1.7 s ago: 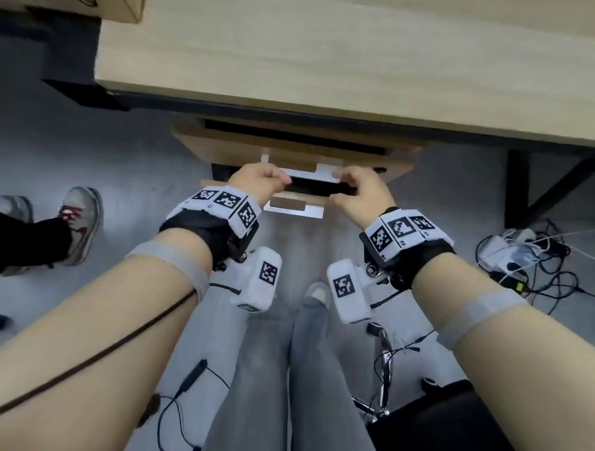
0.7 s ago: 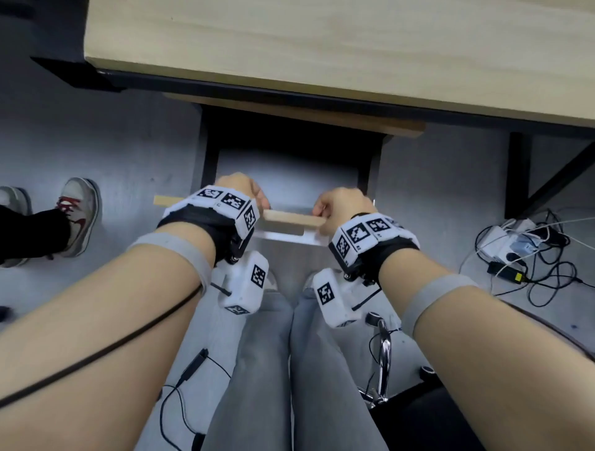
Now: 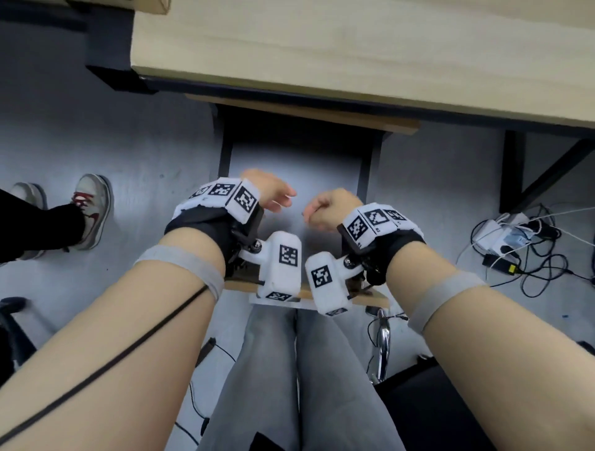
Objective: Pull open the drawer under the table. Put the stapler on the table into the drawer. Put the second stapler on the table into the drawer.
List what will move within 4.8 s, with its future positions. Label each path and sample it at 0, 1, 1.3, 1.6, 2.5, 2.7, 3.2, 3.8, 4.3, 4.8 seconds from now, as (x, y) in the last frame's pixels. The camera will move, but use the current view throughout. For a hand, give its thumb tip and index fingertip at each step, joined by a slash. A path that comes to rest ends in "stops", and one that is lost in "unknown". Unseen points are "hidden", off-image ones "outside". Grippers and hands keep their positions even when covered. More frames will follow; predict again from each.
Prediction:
large dark gray stapler: hidden outside outside outside (255, 221) (248, 224) (246, 228) hidden hidden hidden
left hand: (293, 189)/(300, 194) (266, 47)/outside (272, 48)/outside (261, 78)/outside (201, 243)/(205, 226) (196, 249)/(207, 224) (212, 214)/(221, 205) (451, 44)/outside (472, 47)/outside (477, 50)/outside
right hand: (309, 221)/(301, 221) outside outside outside (231, 229)/(258, 209) (231, 233)/(258, 207) (258, 215)/(260, 206) outside outside outside

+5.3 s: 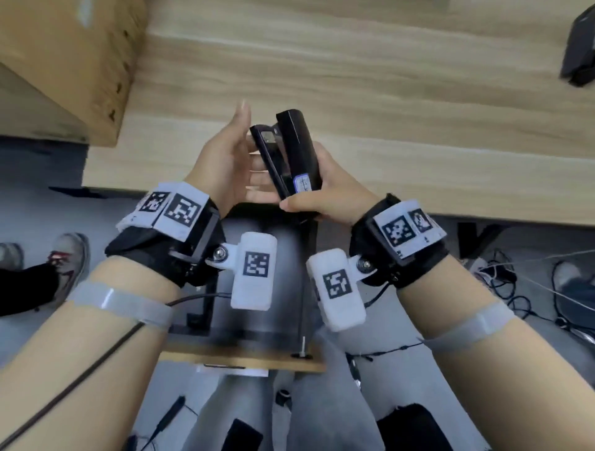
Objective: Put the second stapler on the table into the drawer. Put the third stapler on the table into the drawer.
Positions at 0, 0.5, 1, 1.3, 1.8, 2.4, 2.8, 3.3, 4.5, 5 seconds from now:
slim black stapler: (290, 163) (221, 279) (239, 299) (234, 300) (234, 308) stops
black stapler with curved handle: (580, 51) (580, 51) (580, 51) (580, 51) (580, 51) (580, 51) (585, 48) (536, 77) (322, 161) (265, 264)
left hand: (250, 111)/(291, 146) (230, 276)/(229, 263) (204, 285)/(209, 262) (202, 283)/(208, 262) (208, 265)/(211, 254) (444, 134)/(409, 103) (475, 128)/(410, 72) (482, 124)/(413, 68) (308, 130)/(325, 134) (226, 238)/(246, 242)
right hand: (277, 208)/(280, 155) (212, 297)/(224, 258) (218, 312)/(245, 291) (224, 308)/(247, 289) (235, 284)/(257, 276) (497, 139)/(498, 138) (572, 67)/outside (523, 101)/(551, 73) (310, 179)/(332, 131) (237, 295)/(229, 281)

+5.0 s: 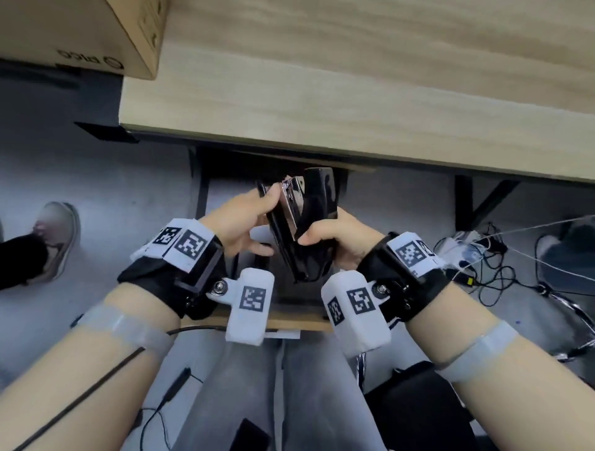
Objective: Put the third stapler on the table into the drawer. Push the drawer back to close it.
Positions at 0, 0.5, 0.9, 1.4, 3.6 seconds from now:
dark drawer with wooden front: (271, 260) (271, 260) (271, 260) (271, 260) (273, 171)
black stapler with curved handle: (304, 221) (299, 253) (296, 258) (297, 261) hidden
left hand: (281, 186)/(297, 193) (192, 254)/(181, 241) (189, 261)/(192, 248) (190, 267)/(179, 242) (231, 180)/(230, 170)
right hand: (300, 244)/(290, 229) (278, 264)/(300, 259) (290, 276)/(302, 258) (290, 281)/(307, 260) (310, 194)/(315, 194)

